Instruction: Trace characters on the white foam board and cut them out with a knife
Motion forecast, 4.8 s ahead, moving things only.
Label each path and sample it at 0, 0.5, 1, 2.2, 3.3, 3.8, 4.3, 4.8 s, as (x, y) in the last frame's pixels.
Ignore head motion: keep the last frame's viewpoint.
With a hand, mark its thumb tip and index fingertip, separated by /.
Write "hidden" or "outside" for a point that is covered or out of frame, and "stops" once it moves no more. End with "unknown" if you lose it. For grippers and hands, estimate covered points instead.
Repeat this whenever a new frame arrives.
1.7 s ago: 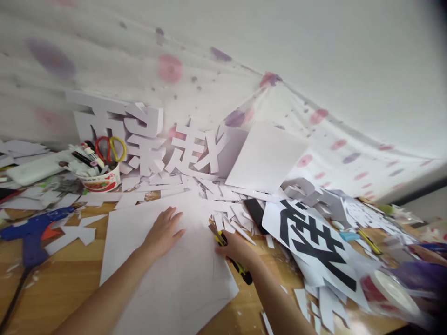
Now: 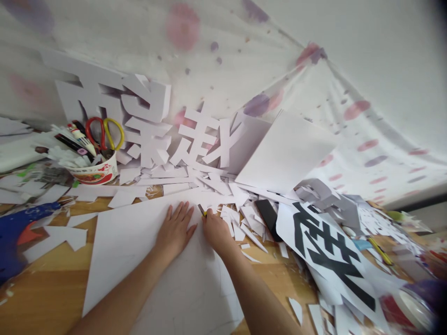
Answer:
yellow and black utility knife: (207, 219) (205, 216) (204, 214) (205, 219) (213, 240) (215, 242) (216, 244) (218, 246)
right hand: (205, 218)/(206, 217) (205, 218)/(206, 216) (206, 220)/(207, 216) (207, 223)/(208, 219) (209, 229)/(210, 223) (209, 230)/(210, 225) (211, 232)/(212, 226) (213, 235)/(214, 226)

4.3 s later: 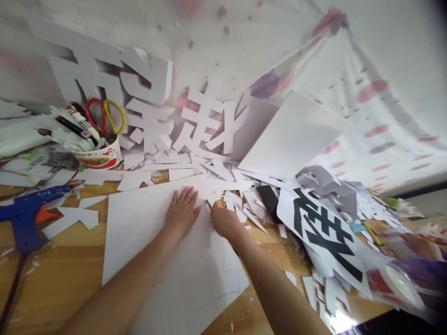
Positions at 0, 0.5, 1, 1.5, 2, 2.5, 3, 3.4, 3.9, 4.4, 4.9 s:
yellow and black utility knife: (219, 225) (221, 227) (223, 229) (225, 233) (227, 237) (228, 241) (230, 243) (231, 244) (232, 246) (234, 250) (235, 254)
right hand: (214, 214)/(216, 209) (216, 217)/(217, 209) (217, 219)/(218, 212) (218, 221)/(218, 214) (218, 223)/(220, 219) (220, 226)/(221, 221) (222, 230)/(223, 222) (223, 230)/(223, 221) (225, 233)/(225, 224) (225, 236)/(226, 230) (226, 239)/(227, 232)

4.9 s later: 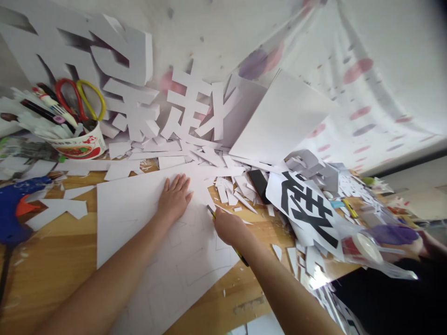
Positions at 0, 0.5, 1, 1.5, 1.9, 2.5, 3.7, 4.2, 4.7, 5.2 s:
white foam board with pencil-traced character: (164, 234) (163, 235) (163, 236) (161, 236) (159, 235) (157, 219) (154, 226) stops
yellow and black utility knife: (226, 234) (227, 236) (229, 240) (230, 241) (229, 240) (218, 213) (223, 229) (224, 235) (225, 240) (227, 242)
right hand: (217, 221)/(218, 214) (218, 223)/(219, 217) (219, 225)/(220, 220) (220, 228)/(222, 223) (220, 226)/(222, 223) (213, 208)/(215, 205) (219, 220)/(215, 213) (218, 223)/(218, 208) (219, 226)/(218, 216) (217, 226)/(218, 220)

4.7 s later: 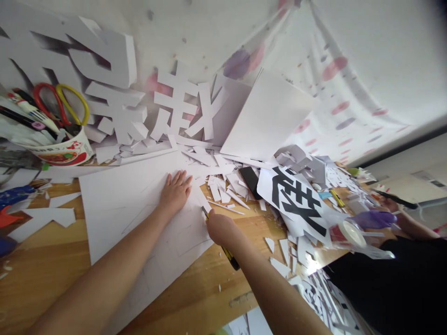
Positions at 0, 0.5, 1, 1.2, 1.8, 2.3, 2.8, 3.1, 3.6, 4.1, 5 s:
white foam board with pencil-traced character: (147, 230) (147, 230) (148, 224) (149, 222) (157, 227) (155, 228) (156, 228) (157, 230) (156, 231) (156, 233) (155, 235)
yellow and black utility knife: (219, 237) (221, 239) (226, 232) (219, 215) (202, 201) (198, 199) (198, 197) (199, 199) (201, 204) (203, 210) (211, 225)
right hand: (212, 225)/(212, 214) (210, 224)/(212, 218) (218, 215)/(218, 215) (210, 198)/(211, 200) (193, 187)/(195, 188) (190, 186)/(193, 187) (189, 187)/(191, 184) (191, 190)/(193, 185) (195, 197)/(195, 189) (200, 203)/(198, 191) (204, 214)/(203, 207)

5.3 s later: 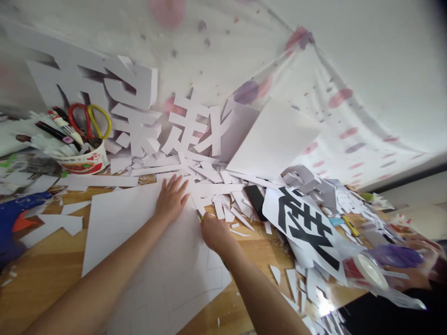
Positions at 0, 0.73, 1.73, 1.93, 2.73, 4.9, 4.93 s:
white foam board with pencil-traced character: (156, 248) (155, 247) (152, 249) (152, 249) (151, 252) (156, 240) (156, 236)
yellow and black utility knife: (211, 237) (215, 240) (224, 265) (227, 273) (244, 298) (250, 265) (250, 265)
left hand: (189, 194)/(189, 182) (191, 202)/(197, 194) (191, 203)/(196, 194) (191, 203)/(196, 194) (191, 203)/(196, 194) (115, 174)/(97, 168) (115, 174)/(97, 168)
right hand: (204, 224)/(206, 220) (207, 226)/(209, 222) (214, 245)/(216, 240) (217, 252)/(218, 247) (230, 265)/(231, 267) (220, 229)/(210, 235) (221, 229)/(210, 236)

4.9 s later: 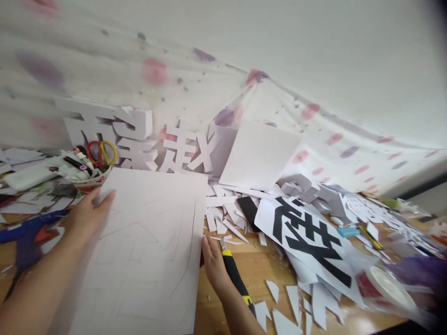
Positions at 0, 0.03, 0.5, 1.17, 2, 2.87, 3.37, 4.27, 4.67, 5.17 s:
white foam board with pencil-traced character: (145, 247) (145, 243) (143, 241) (141, 246) (140, 247) (141, 253) (141, 255) (159, 241) (176, 214) (173, 204)
left hand: (116, 191)/(104, 187) (116, 191)/(104, 187) (116, 191)/(105, 190) (114, 195)/(103, 194) (112, 194)/(102, 193) (115, 199)/(106, 199) unknown
right hand: (203, 236)/(196, 243) (204, 235)/(197, 245) (194, 267)/(188, 252) (193, 268)/(187, 255) (190, 272)/(183, 260) (191, 276)/(182, 261) (192, 283)/(182, 266) (227, 221)/(228, 220) (238, 226)/(238, 225) (228, 235)/(230, 227)

